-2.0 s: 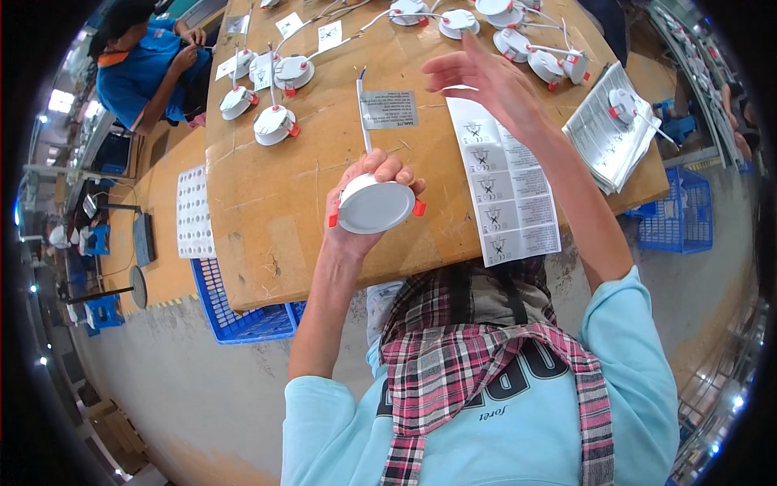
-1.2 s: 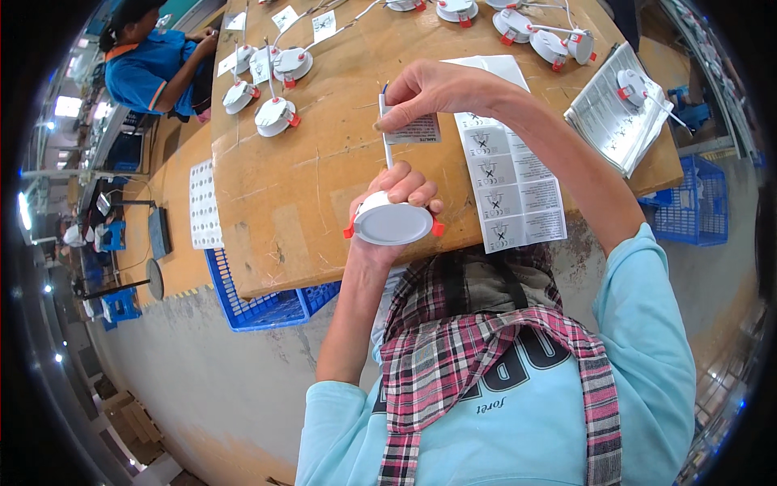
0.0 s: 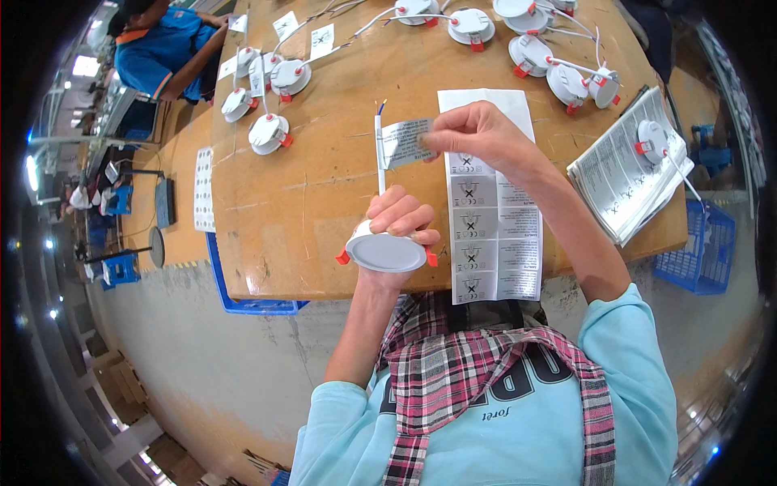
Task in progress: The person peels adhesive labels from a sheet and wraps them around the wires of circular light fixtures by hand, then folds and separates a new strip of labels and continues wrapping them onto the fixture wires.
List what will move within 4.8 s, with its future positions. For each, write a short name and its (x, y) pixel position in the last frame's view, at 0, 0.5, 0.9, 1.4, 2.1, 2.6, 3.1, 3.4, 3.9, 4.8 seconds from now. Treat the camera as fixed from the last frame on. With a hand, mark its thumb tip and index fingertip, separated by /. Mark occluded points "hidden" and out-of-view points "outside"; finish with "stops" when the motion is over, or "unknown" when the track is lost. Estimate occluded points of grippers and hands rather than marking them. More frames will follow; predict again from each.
round white light fixture with red clips and labelled wire: (386, 249) (404, 215) (362, 174) (341, 133) (344, 162) (348, 202) (349, 229) (355, 232) (358, 227) (377, 179)
left hand: (370, 201)/(359, 221) (411, 181)/(410, 173) (365, 146)/(361, 138) (350, 154)/(352, 141) (377, 149)/(373, 140) (357, 165)/(346, 170) (350, 186)/(339, 193) (361, 190)/(350, 194) (364, 184)/(355, 184) (381, 197)/(368, 155)
right hand: (427, 137)/(420, 149) (418, 142)/(422, 143) (437, 117)/(428, 118) (432, 134)/(425, 134) (450, 146)/(443, 147) (413, 180)/(414, 170) (402, 185)/(402, 182) (399, 182)/(396, 177) (427, 165)/(421, 156) (392, 131)/(394, 128)

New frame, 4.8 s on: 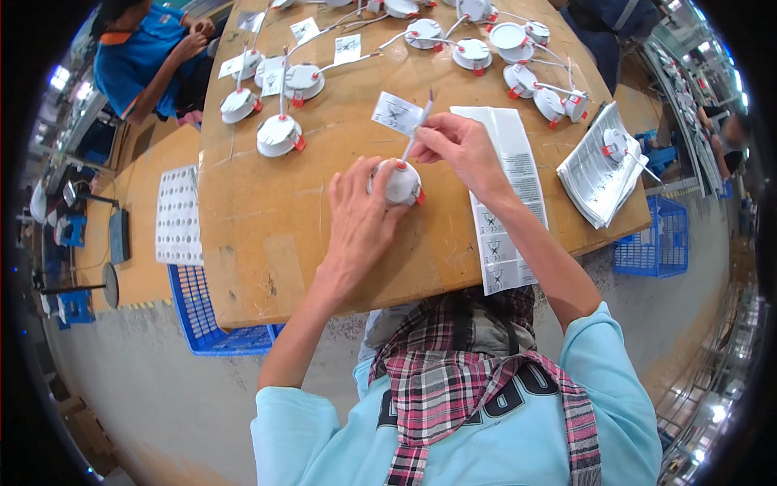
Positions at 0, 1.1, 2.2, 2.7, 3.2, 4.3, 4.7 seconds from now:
round white light fixture with red clips and labelled wire: (396, 183) (295, 102) stops
round white light fixture with red clips and plain wire: (471, 55) (405, 136) (402, 200) (391, 189) stops
left hand: (396, 204)/(386, 161) (355, 143)/(343, 110) (406, 203)/(398, 169) (470, 186)/(441, 156) (469, 159)/(471, 162) (470, 152)/(478, 164) (473, 153)/(480, 165)
right hand: (420, 135)/(415, 134) (406, 120)/(430, 117) (436, 95)/(418, 99) (503, 166)/(493, 158) (496, 164)/(493, 154) (492, 167)/(500, 160) (492, 168)/(502, 160)

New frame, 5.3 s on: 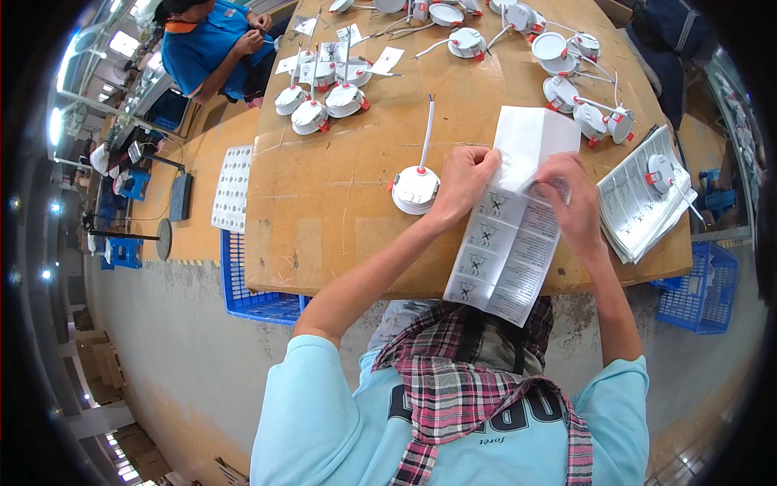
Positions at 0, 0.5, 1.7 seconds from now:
round white light fixture with red clips and labelled wire: (345, 101) (345, 101) (346, 76)
long white sheet of adhesive labels: (512, 219) (528, 225) (519, 228)
grey printed adhesive label: (543, 191) (629, 189) (515, 163)
round white light fixture with red clips and labelled wire: (310, 117) (310, 117) (318, 89)
round white light fixture with red clips and labelled wire: (290, 101) (290, 101) (292, 80)
left hand: (498, 155)/(497, 177) (511, 161)/(489, 144) (346, 83)/(290, 71)
right hand: (539, 187)/(545, 181) (635, 152)/(633, 142) (537, 169)/(540, 169)

